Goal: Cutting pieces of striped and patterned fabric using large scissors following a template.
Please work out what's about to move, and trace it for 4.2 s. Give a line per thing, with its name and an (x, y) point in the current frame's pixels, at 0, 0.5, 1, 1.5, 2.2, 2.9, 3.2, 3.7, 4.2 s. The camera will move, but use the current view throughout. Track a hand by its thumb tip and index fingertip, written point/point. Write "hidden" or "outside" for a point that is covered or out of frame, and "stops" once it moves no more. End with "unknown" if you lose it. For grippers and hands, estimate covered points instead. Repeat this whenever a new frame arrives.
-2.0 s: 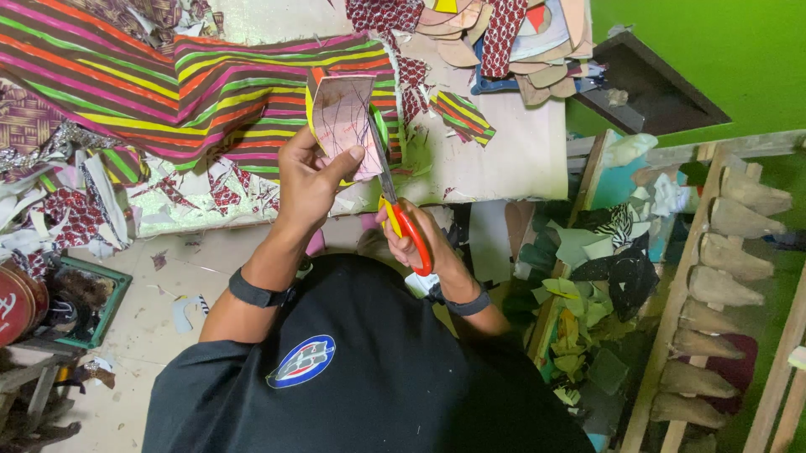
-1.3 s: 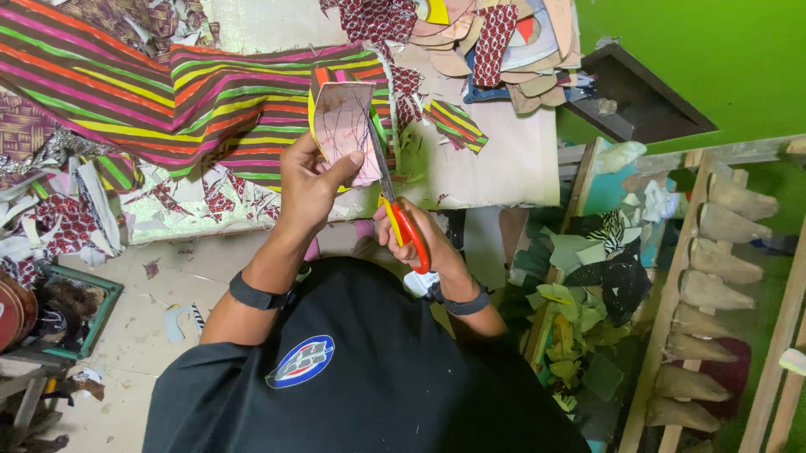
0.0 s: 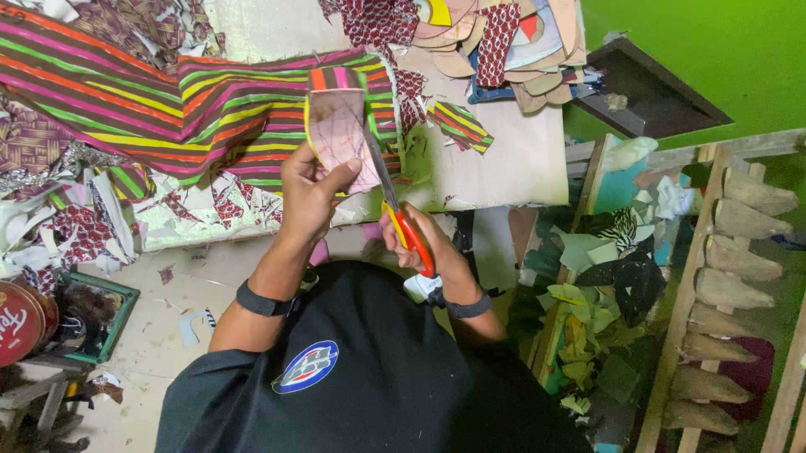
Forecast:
large scissors with red and yellow handles: (394, 206) (435, 153) (406, 142) (392, 146) (385, 154) (401, 204) (384, 229) (373, 220) (373, 213)
pink template with striped fabric piece: (341, 136) (348, 134) (355, 151) (352, 170) (346, 175) (291, 146) (282, 147) (296, 153) (305, 158)
left hand: (358, 164)/(350, 139) (364, 163)/(356, 136) (367, 177)/(356, 142) (354, 168)/(356, 152) (349, 160)/(349, 158) (285, 123)/(283, 116) (279, 127)/(277, 119) (292, 132)/(292, 126) (300, 138)/(303, 132)
right hand: (406, 260)/(384, 222) (413, 176)/(420, 158) (376, 177)/(393, 154) (373, 184)/(385, 156) (368, 194)/(380, 170) (405, 224)/(393, 221) (394, 244)/(376, 244) (386, 216)/(370, 238) (381, 229)/(368, 234)

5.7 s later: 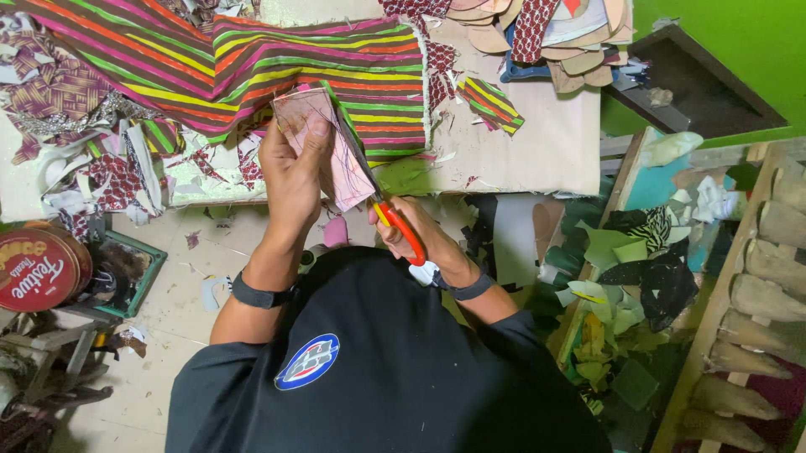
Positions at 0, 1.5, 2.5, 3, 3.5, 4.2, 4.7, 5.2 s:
pink template with striped fabric piece: (324, 146) (335, 151) (332, 152) (335, 154) (344, 157) (331, 152) (322, 147) (322, 145)
left hand: (322, 124)/(315, 107) (333, 128)/(332, 121) (329, 129)/(328, 117) (335, 130)/(333, 122) (344, 134)/(342, 127) (328, 130)/(328, 120) (320, 123)/(318, 105) (319, 120)/(314, 101)
right hand: (378, 230)/(375, 223) (385, 230)/(379, 217) (401, 254)/(375, 218) (394, 259)/(384, 223) (398, 250)/(380, 212) (416, 244)/(380, 208) (388, 215)/(379, 225) (378, 239)/(372, 212)

